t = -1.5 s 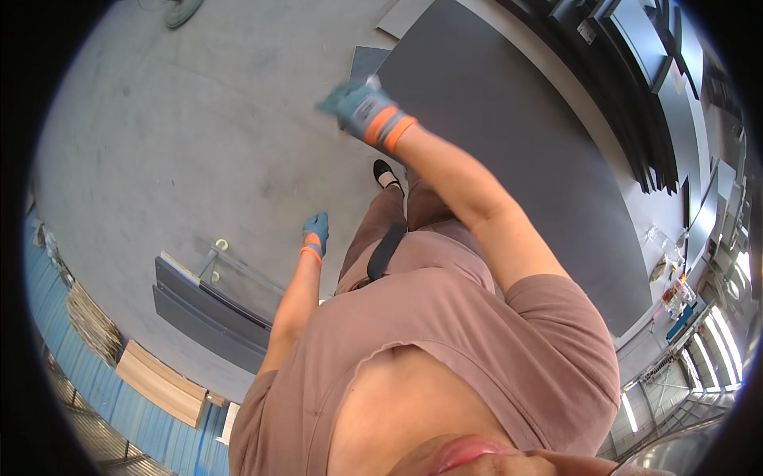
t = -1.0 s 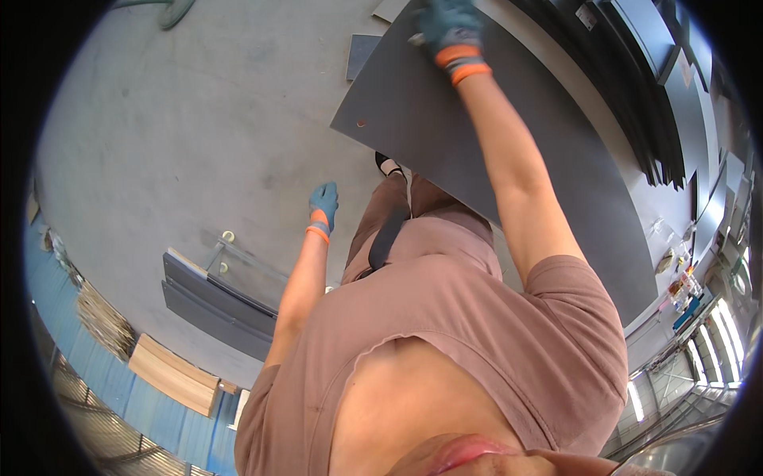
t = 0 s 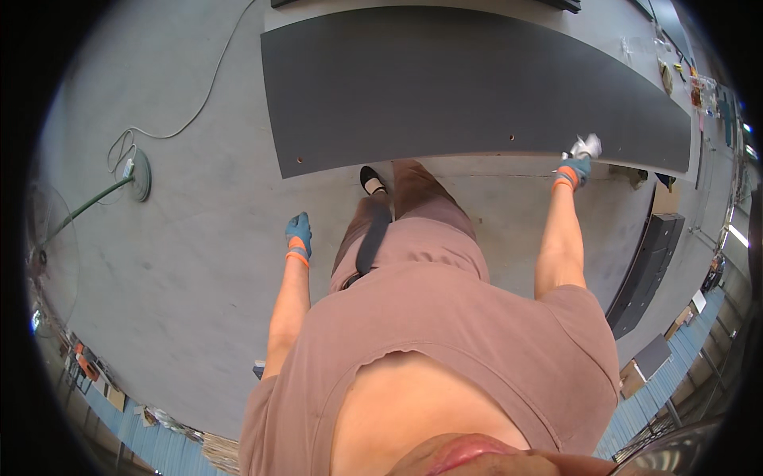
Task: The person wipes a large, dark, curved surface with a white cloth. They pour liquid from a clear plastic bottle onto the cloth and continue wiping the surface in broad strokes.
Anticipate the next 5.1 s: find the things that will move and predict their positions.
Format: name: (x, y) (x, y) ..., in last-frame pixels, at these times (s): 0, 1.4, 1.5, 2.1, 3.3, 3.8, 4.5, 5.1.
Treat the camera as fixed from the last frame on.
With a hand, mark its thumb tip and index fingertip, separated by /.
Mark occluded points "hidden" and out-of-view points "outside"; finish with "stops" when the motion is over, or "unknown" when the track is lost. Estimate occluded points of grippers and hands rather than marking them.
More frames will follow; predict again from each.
small crumpled white rag: (585, 148) (559, 62) (572, 64) (641, 109) (688, 182) (668, 100) (666, 70) (687, 105)
left hand: (302, 211)/(304, 213) (503, 79)/(489, 57) (496, 78)/(482, 58) (598, 84)/(594, 65) (619, 90)/(617, 77) (662, 107)/(659, 96) stops
right hand: (573, 143)/(576, 143) (562, 89)/(563, 86) (569, 89)/(568, 86) (631, 129)/(633, 124) (677, 181)/(679, 177) (664, 110)/(664, 106) (661, 80)/(658, 70) (682, 121)/(683, 111)

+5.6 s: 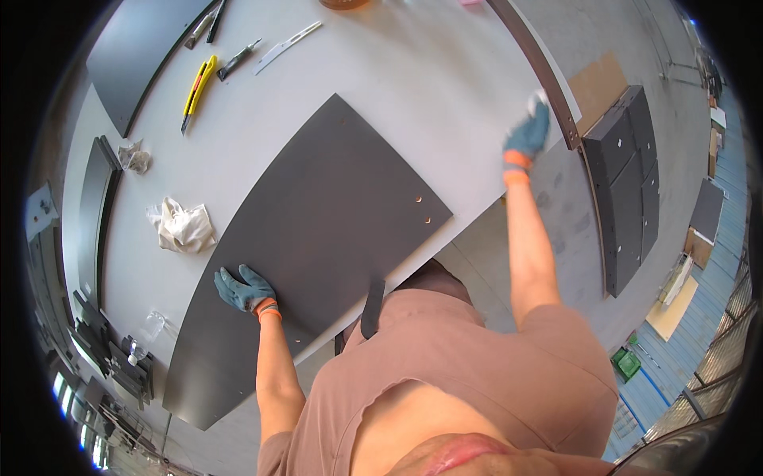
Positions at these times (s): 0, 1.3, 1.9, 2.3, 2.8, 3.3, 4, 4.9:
small crumpled white rag: (536, 102) (524, 64) (528, 128) (418, 66) stops
large white cloth: (184, 225) (184, 225) (184, 225) (184, 225) (175, 210) (224, 306) (242, 319) (253, 323)
left hand: (241, 268)/(221, 271) (239, 263)/(219, 265) (246, 258)/(225, 260) (249, 253)/(228, 256) (240, 267)/(227, 262) (201, 302)/(206, 282) (232, 326)/(227, 305) (240, 316)/(252, 297)
right hand: (535, 109)/(532, 98) (536, 102)/(540, 85) (543, 118)/(545, 106) (298, 118)/(289, 89) (188, 216)/(186, 204) (222, 295)/(219, 284) (244, 304)/(234, 297) (255, 334)/(243, 327)

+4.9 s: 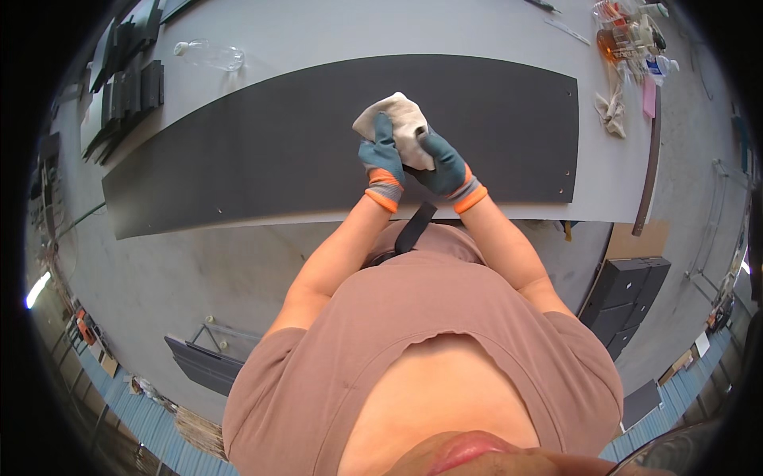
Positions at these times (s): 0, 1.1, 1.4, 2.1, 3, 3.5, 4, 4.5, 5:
large white cloth: (398, 126) (369, 95) (390, 102) (428, 145) (426, 130) (364, 69) (498, 59) (573, 83) (575, 79)
clear plastic bottle: (211, 55) (224, 52) (312, 144) (370, 181) (353, 143) (292, 40) (272, 48) (280, 46) (280, 46)
left hand: (379, 113)/(388, 118) (248, 46)/(235, 39) (336, 145)/(339, 130) (397, 185)/(384, 180) (373, 159)/(361, 123) (315, 44)/(293, 30) (296, 43)/(267, 37) (334, 95)/(292, 83) (437, 120)/(418, 88)
right hand: (424, 126)/(391, 118) (382, 103)/(391, 88) (395, 114)/(405, 93) (434, 165)/(432, 132) (430, 145)/(429, 109) (345, 97)/(353, 70) (472, 63)/(484, 52) (535, 73)/(544, 63) (550, 77)/(556, 67)

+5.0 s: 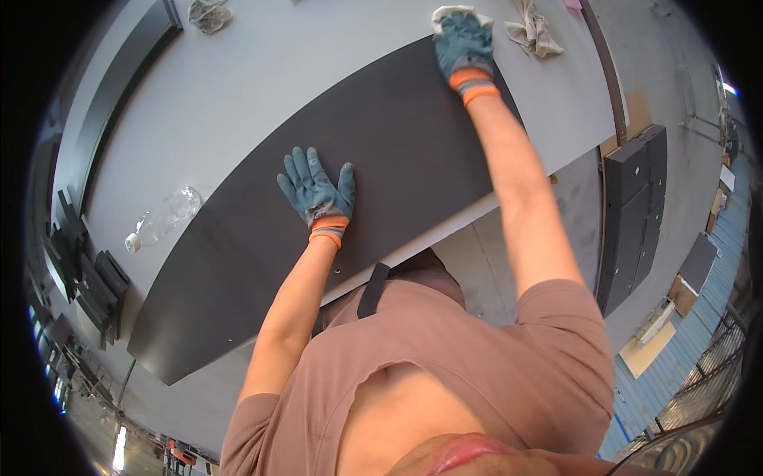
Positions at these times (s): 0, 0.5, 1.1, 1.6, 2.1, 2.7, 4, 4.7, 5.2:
large white cloth: (461, 23) (477, 58) (526, 143) (457, 46) (519, 160) (527, 147) (407, 160) (485, 117) (400, 200)
left hand: (346, 169)/(308, 151) (341, 174)/(303, 156) (336, 172)/(300, 155) (330, 169)/(293, 151) (328, 164)/(292, 147) (331, 159)/(293, 141) (330, 160)/(293, 143) (344, 158)/(307, 138) (331, 161)/(305, 142)
right hand: (433, 37)/(434, 20) (458, 74)/(460, 56) (505, 156)/(512, 138) (448, 53)/(461, 34) (475, 170)/(497, 152) (491, 155)/(507, 139) (388, 174)/(390, 162) (481, 129)/(495, 107) (384, 215)/(384, 198)

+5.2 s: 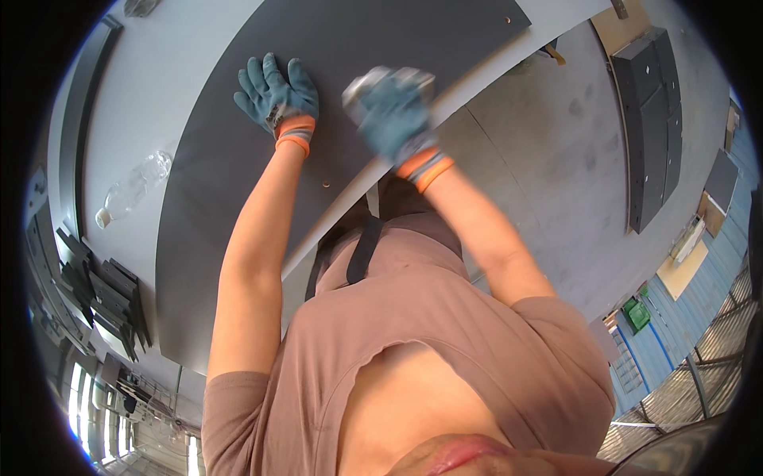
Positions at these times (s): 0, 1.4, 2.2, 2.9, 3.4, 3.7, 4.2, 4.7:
large white cloth: (386, 88) (288, 103) (262, 42) outside outside outside outside (221, 205)
left hand: (298, 63)/(268, 55) (197, 189)/(187, 185) (219, 239)/(206, 243) (218, 228)/(203, 236) stops
right hand: (371, 108)/(367, 88) (283, 120)/(282, 117) (248, 104)/(239, 91) (322, 2)/outside outside outside outside (227, 216)/(215, 214)

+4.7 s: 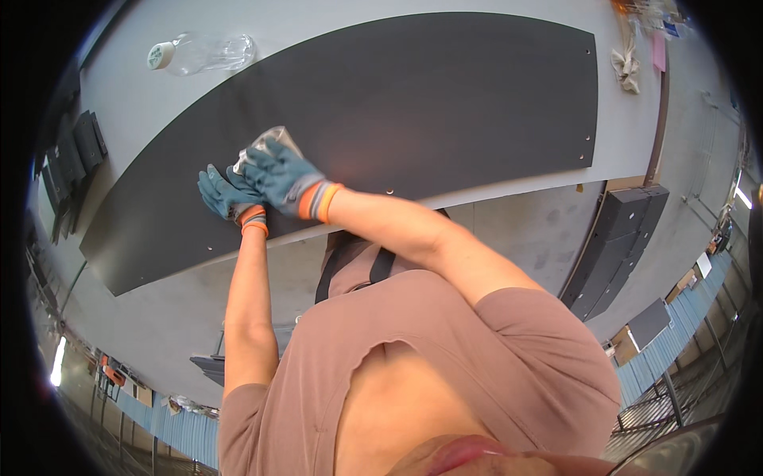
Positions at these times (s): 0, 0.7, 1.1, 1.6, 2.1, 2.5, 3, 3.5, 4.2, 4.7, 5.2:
large white cloth: (267, 149) (408, 56) (405, 54) (407, 54) (376, 112) (306, 179) (332, 159) (396, 126) (401, 145) stops
left hand: (232, 165)/(211, 166) (238, 164)/(213, 165) (238, 162)/(214, 164) (242, 160)/(215, 162) (243, 158)/(217, 162) (245, 153)/(219, 156) stops
right hand: (266, 164)/(255, 154) (360, 96)/(386, 43) (363, 95)/(387, 35) (366, 99)/(373, 47) (362, 143)/(346, 120) (300, 214)/(280, 188) (313, 195)/(302, 160) (362, 166)/(361, 144) (348, 188)/(360, 192) stops

